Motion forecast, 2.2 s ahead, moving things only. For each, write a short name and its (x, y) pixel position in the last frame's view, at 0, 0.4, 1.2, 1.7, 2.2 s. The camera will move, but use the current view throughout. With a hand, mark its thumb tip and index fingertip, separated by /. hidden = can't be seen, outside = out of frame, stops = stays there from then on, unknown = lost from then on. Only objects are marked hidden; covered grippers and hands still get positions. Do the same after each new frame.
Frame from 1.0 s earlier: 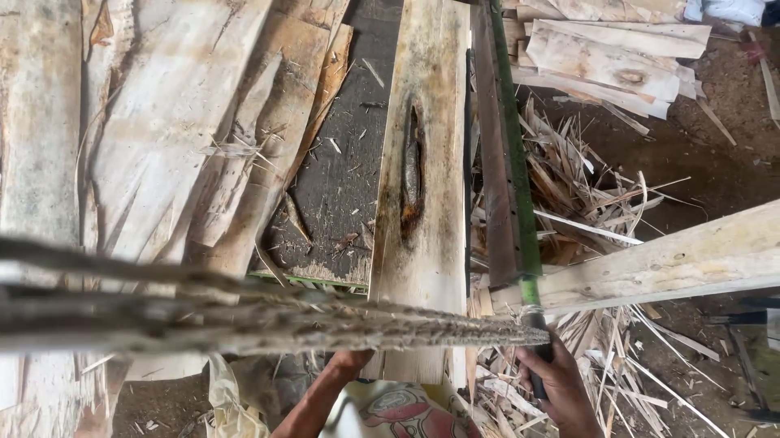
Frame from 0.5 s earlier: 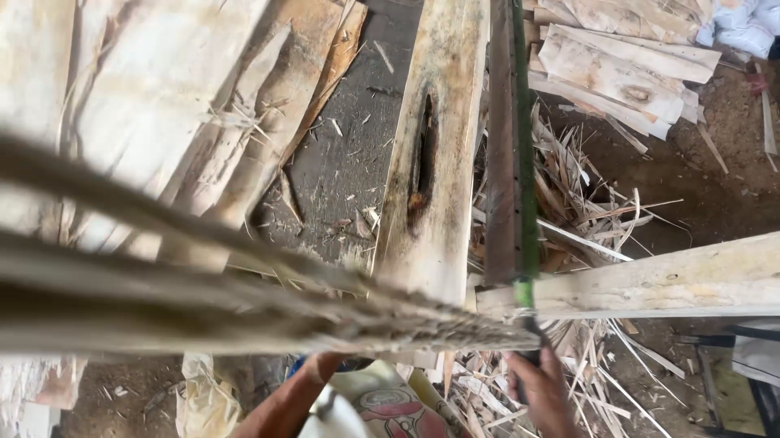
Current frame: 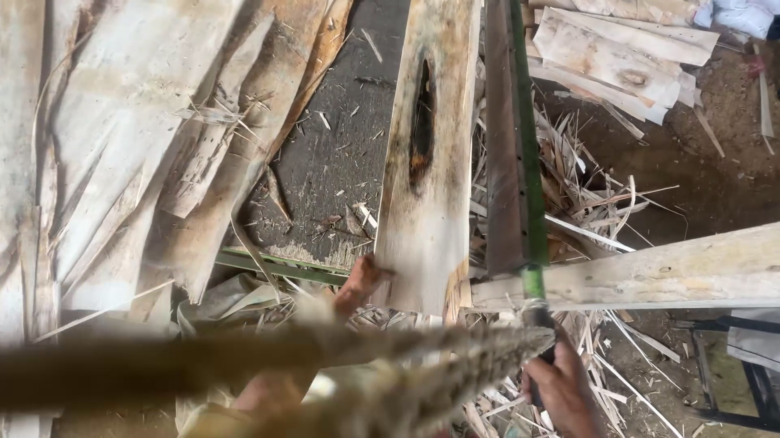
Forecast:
wood veneer sheet with dark knot hole: (431, 140) (431, 134) (430, 131) (427, 168) (402, 148)
green cutter blade lever with black handle: (519, 180) (503, 175) (506, 179) (509, 192) (509, 192)
left hand: (365, 251)/(382, 254) (393, 257)/(391, 256) (383, 255)/(381, 249) (361, 294)/(377, 288) (363, 258)/(359, 257)
right hand: (515, 346)/(525, 323) (491, 346)/(507, 323) (488, 338)/(491, 323) (505, 359)/(494, 343) (375, 370)/(375, 361)

